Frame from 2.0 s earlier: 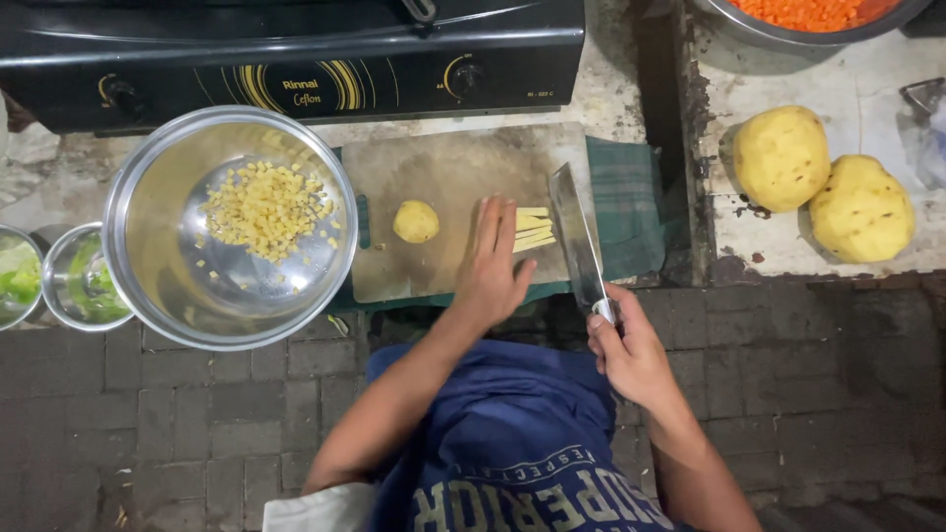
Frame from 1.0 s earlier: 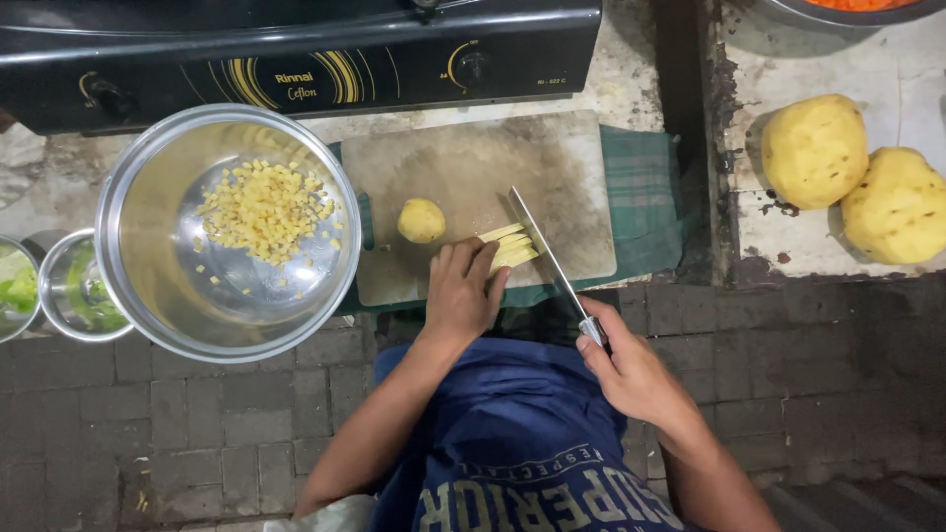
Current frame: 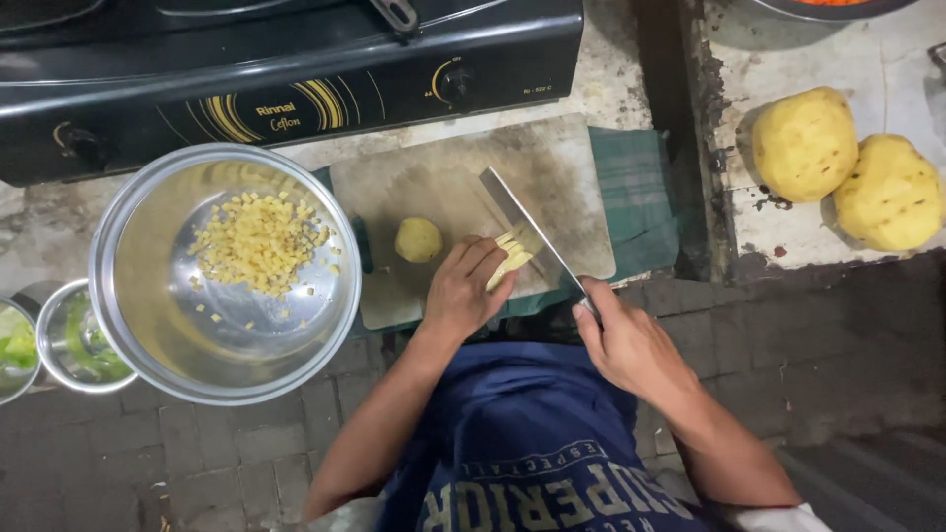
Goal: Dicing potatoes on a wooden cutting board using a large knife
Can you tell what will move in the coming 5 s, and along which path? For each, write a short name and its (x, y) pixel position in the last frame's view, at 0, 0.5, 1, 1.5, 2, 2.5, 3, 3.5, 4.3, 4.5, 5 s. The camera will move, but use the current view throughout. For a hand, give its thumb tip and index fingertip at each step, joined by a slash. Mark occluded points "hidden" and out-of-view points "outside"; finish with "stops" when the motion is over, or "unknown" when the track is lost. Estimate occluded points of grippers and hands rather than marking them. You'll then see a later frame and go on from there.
large cleaver knife: (538, 241) (526, 240) (509, 225) (499, 218) (510, 229) (492, 202) (501, 224) (501, 227) (490, 213) (493, 220) (495, 227)
left hand: (516, 268)/(507, 258) (515, 262)/(506, 253) (513, 260)/(505, 249) (512, 265)/(503, 257) (512, 260)/(503, 253) (515, 271)/(505, 263) (506, 276)/(496, 268) (501, 267)/(494, 266) (506, 277)/(494, 274) stops
right hand: (580, 317)/(576, 290) (571, 312)/(570, 293) (547, 284)/(561, 282) (541, 277)/(554, 273) (549, 292)/(562, 291) (529, 260)/(541, 252) (541, 285)/(556, 281) (534, 294)/(551, 292) (533, 266)/(544, 259) (537, 276)/(548, 267) (535, 294)/(548, 288)

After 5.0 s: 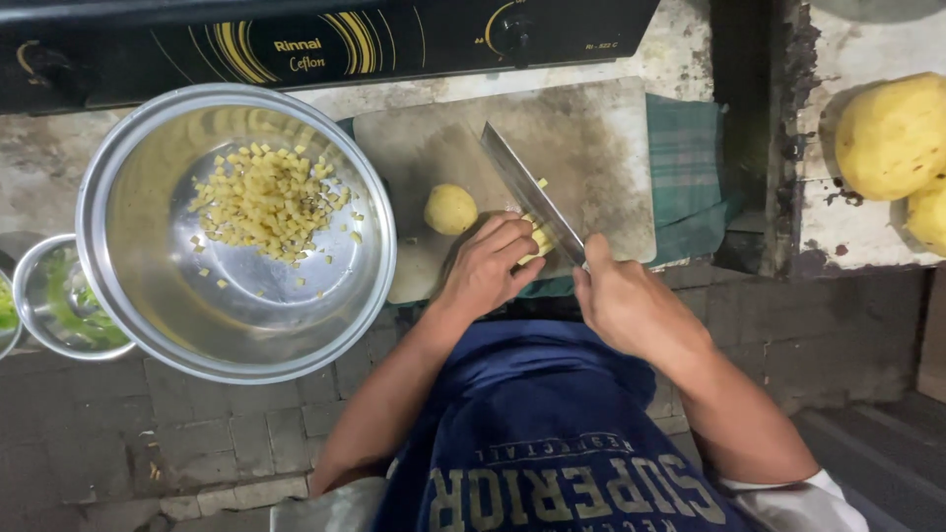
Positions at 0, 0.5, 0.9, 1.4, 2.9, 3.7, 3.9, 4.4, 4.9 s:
large cleaver knife: (540, 202) (524, 190) (527, 175) (537, 200) (533, 211) (518, 190) (519, 192) (543, 192) (538, 202)
left hand: (547, 252)/(536, 254) (547, 249)/(535, 253) (551, 264)/(539, 259) (544, 255)/(534, 257) (539, 259)/(532, 257) (541, 259)/(533, 254) (543, 259)/(532, 251) (542, 250)/(529, 245) (520, 255)/(507, 225)
right hand: (579, 279)/(591, 273) (559, 265)/(574, 261) (569, 240)/(579, 229) (578, 274)/(589, 265) (573, 284)/(586, 275) (556, 261)/(568, 250) (556, 264)/(567, 251) (577, 263)/(587, 252) (573, 268)/(580, 253)

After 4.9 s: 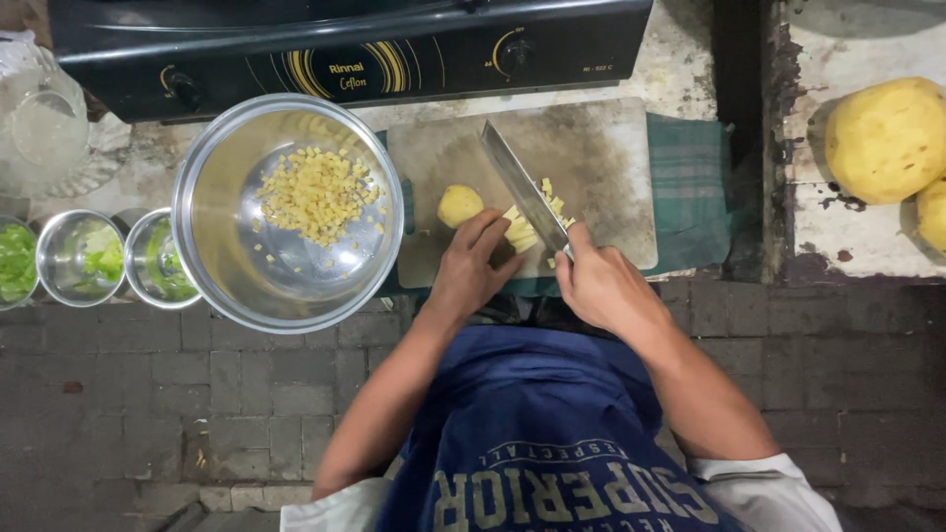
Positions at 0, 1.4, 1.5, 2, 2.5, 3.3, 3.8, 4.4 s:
bunch of cut potato strips and cubes: (520, 231) (541, 232) (541, 234) (539, 237) (538, 233) (535, 231) (533, 235) (534, 221)
left hand: (522, 253)/(508, 221) (553, 255)/(532, 227) (552, 253)/(539, 234) (549, 249)/(542, 233) (548, 244)/(539, 231) (543, 240)/(537, 230) stops
right hand: (562, 258)/(572, 248) (571, 274)/(581, 269) (570, 274)/(582, 267) (572, 264)/(587, 260) (576, 281)/(591, 276) (557, 249)/(572, 240) (569, 251)/(577, 243) (555, 262)/(572, 253)

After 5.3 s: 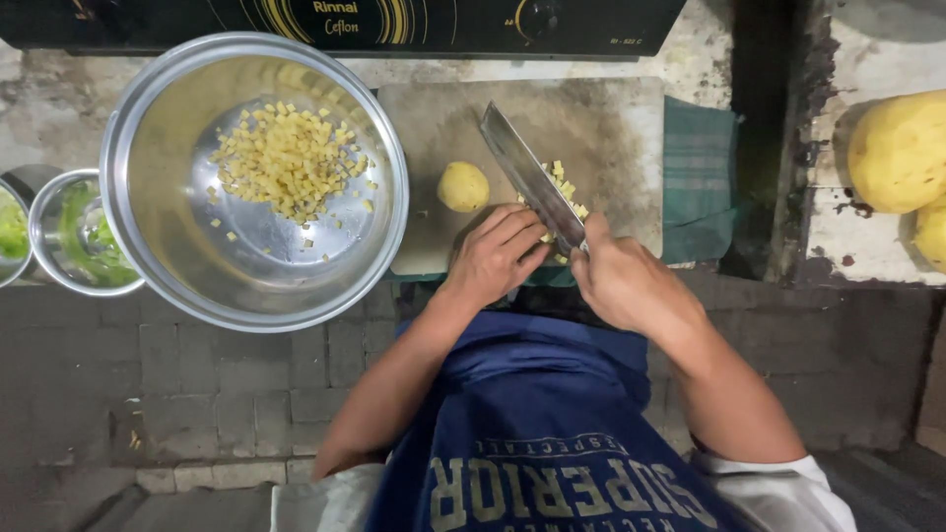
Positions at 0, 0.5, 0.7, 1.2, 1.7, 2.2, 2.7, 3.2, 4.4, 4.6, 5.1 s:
large cleaver knife: (540, 188) (534, 176) (531, 174) (535, 190) (530, 181) (563, 184) (533, 184) (365, 193) (680, 210) (674, 223) (634, 229)
bunch of cut potato strips and cubes: (550, 228) (551, 225) (552, 231) (550, 215) (552, 216) (563, 226) (568, 204) hidden (564, 242) (570, 225) (575, 216)
left hand: (553, 236)/(550, 229) (556, 238)/(550, 227) (553, 241)/(548, 231) (545, 235)/(543, 235) (546, 238)/(544, 232) (536, 250)/(536, 235) (593, 288)/(635, 256) (462, 223)/(476, 185) (542, 286)/(512, 213) (582, 286)/(545, 193) (605, 246)/(563, 162)
right hand: (576, 261)/(591, 249) (571, 245)/(585, 234) (573, 241)/(585, 231) (572, 264)/(586, 252) (568, 251)/(582, 236) (609, 252)/(615, 228) (613, 280)/(638, 270) (501, 259)/(529, 247) (715, 278)/(715, 251) (709, 292)/(706, 266) (661, 296)/(656, 267)

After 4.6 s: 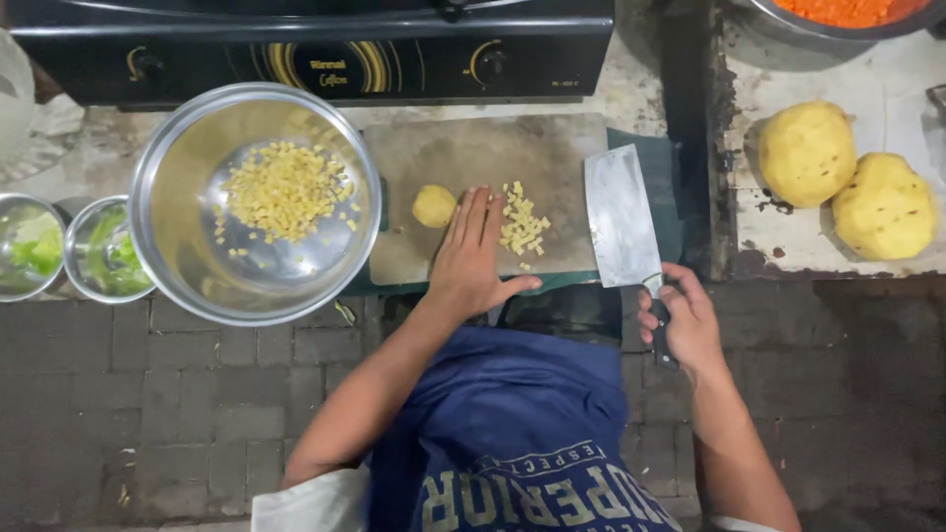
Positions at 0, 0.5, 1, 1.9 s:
large cleaver knife: (625, 229) (590, 236) (550, 216) (360, 268)
bunch of cut potato strips and cubes: (522, 223) (531, 221) (534, 211) (289, 208)
left hand: (541, 282)/(499, 197) (563, 249)/(519, 178) (573, 230)/(526, 174) (241, 175)/(222, 141)
right hand: (663, 289)/(658, 266) (620, 295)/(613, 270) (557, 280)/(556, 253) (412, 330)/(392, 307)

